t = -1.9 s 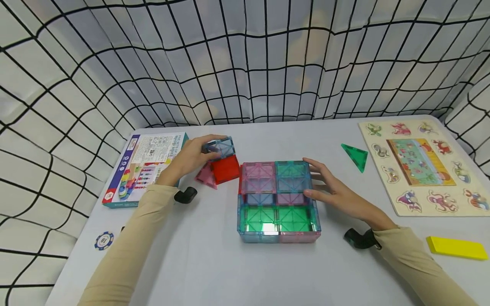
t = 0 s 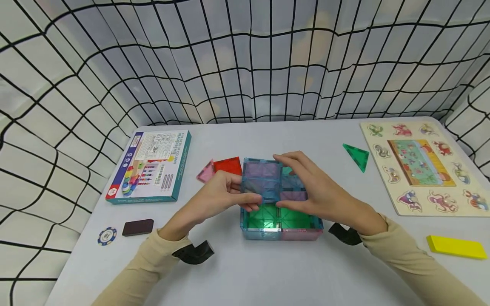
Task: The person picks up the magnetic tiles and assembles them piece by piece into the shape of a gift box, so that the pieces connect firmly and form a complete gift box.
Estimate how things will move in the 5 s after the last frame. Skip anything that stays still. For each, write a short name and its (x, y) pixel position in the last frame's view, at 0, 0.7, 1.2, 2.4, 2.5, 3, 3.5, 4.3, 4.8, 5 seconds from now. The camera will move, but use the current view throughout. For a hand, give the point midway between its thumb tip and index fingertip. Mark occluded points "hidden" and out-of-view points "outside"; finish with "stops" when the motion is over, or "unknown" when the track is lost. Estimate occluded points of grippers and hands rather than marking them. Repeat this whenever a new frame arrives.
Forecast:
light blue square magnetic tile: (262, 180) (265, 208) stops
left hand: (250, 196) (236, 160) (239, 166) (235, 180) (237, 181) (237, 183) (237, 183) (237, 184) (225, 164) (222, 168)
right hand: (266, 181) (265, 207) (262, 212) (296, 175) (294, 182) (270, 205) (269, 206) (272, 202) (299, 174) (299, 176)

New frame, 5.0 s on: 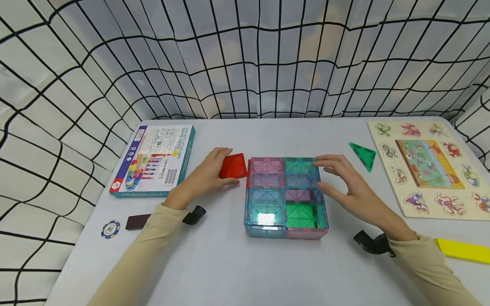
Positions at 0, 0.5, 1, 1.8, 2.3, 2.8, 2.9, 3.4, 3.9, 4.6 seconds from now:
red square magnetic tile: (233, 167) (235, 166) (233, 152) (289, 172) (305, 191) (307, 206) stops
left hand: (227, 165) (225, 167) (225, 154) (281, 174) (279, 194) (249, 201) (249, 201) (249, 201) (247, 189) (208, 171)
right hand: (305, 175) (305, 177) (306, 177) (299, 170) (307, 178) (308, 190) (308, 192) (309, 197) stops

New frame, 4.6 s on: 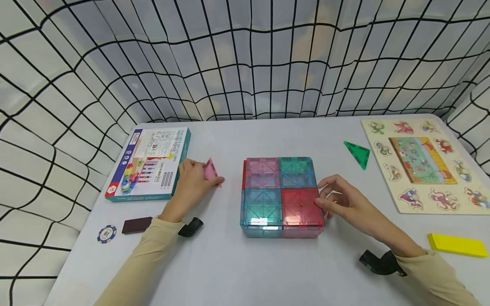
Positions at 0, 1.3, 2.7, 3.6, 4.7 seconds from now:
pink triangular magnetic tile: (211, 171) (261, 176) (261, 180) stops
green triangular magnetic tile: (359, 154) (359, 154) (358, 152) (354, 159) (302, 180)
left hand: (204, 172) (248, 179) (248, 185) (243, 185) (242, 185)
right hand: (308, 195) (306, 196) (342, 155) (344, 160) (291, 186)

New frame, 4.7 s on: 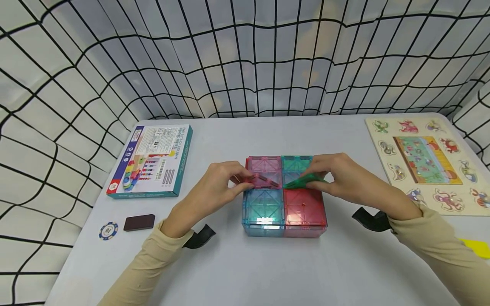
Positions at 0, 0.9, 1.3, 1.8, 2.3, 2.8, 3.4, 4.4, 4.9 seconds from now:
right hand: (294, 185) (298, 181) (302, 187) (302, 187) (302, 186) (303, 179) stops

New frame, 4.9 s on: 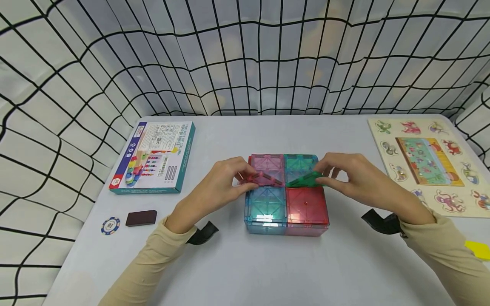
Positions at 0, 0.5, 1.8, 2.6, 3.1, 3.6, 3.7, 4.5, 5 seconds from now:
light blue square magnetic tile: (267, 205) (267, 205) (267, 205) (267, 205) (267, 205) (267, 205) (267, 205) (266, 174) (266, 170)
red square magnetic tile: (307, 205) (307, 205) (307, 205) (307, 205) (307, 205) (307, 205) (307, 205) (303, 174) (303, 171)
pink triangular magnetic tile: (263, 178) (263, 177) (263, 178) (263, 178) (262, 179) (262, 179) (262, 179) (262, 150) (266, 148)
green triangular magnetic tile: (309, 179) (326, 166) (308, 180) (312, 181) (312, 181) (312, 181) (312, 181) (306, 149) (302, 147)
multicolored magnetic tile box: (286, 194) (286, 194) (286, 194) (286, 194) (286, 194) (286, 194) (286, 194) (284, 168) (284, 165)
left hand: (248, 183) (247, 183) (247, 184) (244, 181) (226, 147) (239, 203) (244, 206) (246, 180) (239, 169)
right hand: (306, 180) (318, 164) (300, 183) (317, 170) (336, 143) (320, 203) (310, 209) (298, 184) (312, 164)

